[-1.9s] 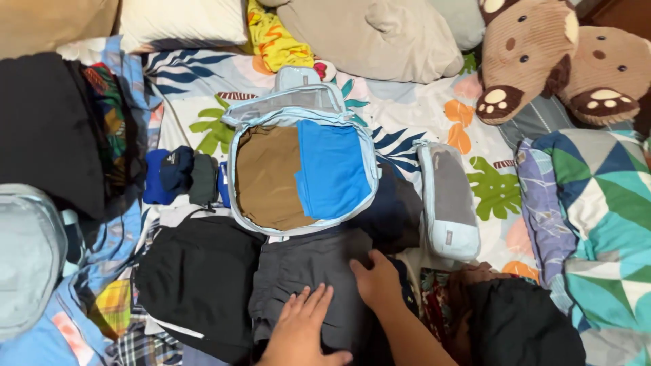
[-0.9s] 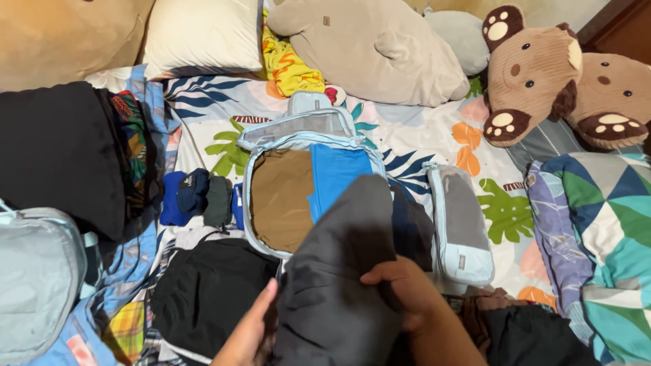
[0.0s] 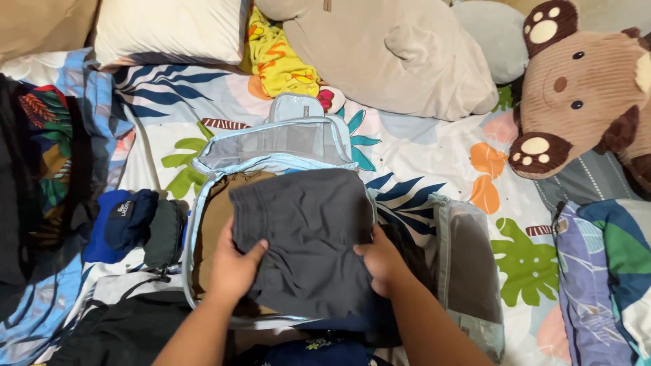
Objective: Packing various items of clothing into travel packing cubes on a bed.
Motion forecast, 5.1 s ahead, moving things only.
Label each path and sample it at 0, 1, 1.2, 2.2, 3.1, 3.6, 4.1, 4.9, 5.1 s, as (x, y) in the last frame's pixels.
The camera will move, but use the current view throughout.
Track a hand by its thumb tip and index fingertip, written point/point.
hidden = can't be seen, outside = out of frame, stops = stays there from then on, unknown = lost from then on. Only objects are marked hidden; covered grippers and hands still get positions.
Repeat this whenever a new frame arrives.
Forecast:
dark gray folded shorts: (303, 242) (308, 220) (308, 220) (307, 221) (285, 227) stops
black shorts with white stripe and lavender layer: (127, 333) (127, 333) (127, 333) (127, 333) (127, 333) (146, 350) (179, 304) (173, 330) (170, 331)
left hand: (266, 243)/(243, 215) (343, 267)/(353, 235) (348, 205)/(352, 173) (298, 218)/(286, 191) (78, 363)/(62, 337) outside outside outside outside
right hand: (355, 250)/(360, 226) (371, 258)/(377, 274) (374, 200)/(389, 202) (304, 222)/(308, 198) (206, 332)/(234, 295) outside/(199, 343) outside/(205, 344) (206, 363)/(220, 359) (210, 360)/outside

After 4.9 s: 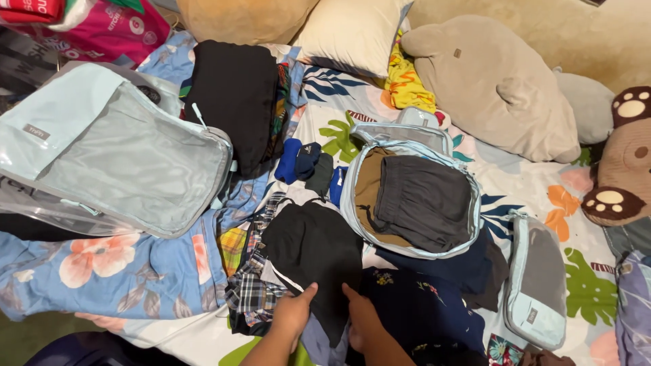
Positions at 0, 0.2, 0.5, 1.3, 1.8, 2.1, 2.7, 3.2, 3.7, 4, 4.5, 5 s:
black shorts with white stripe and lavender layer: (313, 259) (314, 259) (327, 262) (489, 269) (555, 296) (590, 314) (548, 227) (531, 179) (445, 178) (407, 203) (405, 198) (403, 196)
left hand: (313, 284)/(302, 293) (317, 286)/(313, 290) (332, 266)/(333, 257) (388, 305)/(377, 293) (375, 299)/(337, 268) (367, 275)/(330, 242) (326, 189)/(338, 191) (440, 129)/(466, 159) (392, 154)/(403, 162) (379, 189)/(369, 192) (366, 178)/(356, 181) (372, 208)/(374, 213)
right hand: (345, 283)/(344, 290) (346, 283)/(333, 293) (362, 272)/(335, 297) (547, 243)/(494, 240) (642, 250)/(580, 252) outside/(616, 265) outside/(591, 191) (607, 151)/(556, 145) (486, 176)/(460, 180) (428, 218)/(425, 223) (428, 207)/(425, 214) (411, 195)/(400, 205)

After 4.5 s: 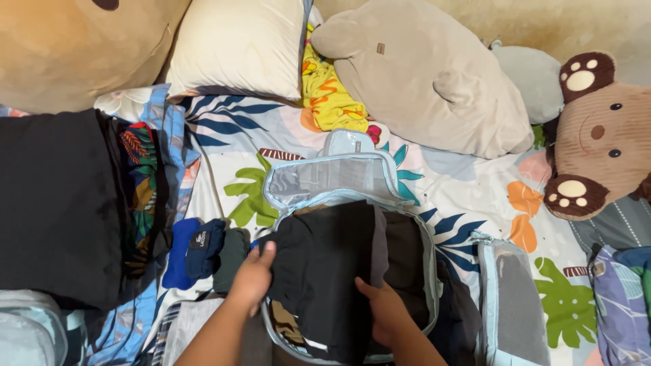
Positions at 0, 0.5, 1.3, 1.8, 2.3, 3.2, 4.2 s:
black shorts with white stripe and lavender layer: (323, 277) (321, 274) (295, 278) (301, 268) (303, 266) (296, 265) (291, 262)
left hand: (274, 247)/(267, 247) (293, 278)/(300, 279) (251, 289)/(251, 273) (258, 306)/(246, 295) (268, 307)/(259, 295) (287, 208)/(279, 213) (261, 302)/(249, 310)
right hand: (357, 278)/(359, 276) (329, 274)/(323, 277) (305, 274)/(311, 266) (303, 279)/(326, 269) (276, 304)/(275, 275) (306, 223)/(322, 214) (283, 334)/(271, 277)

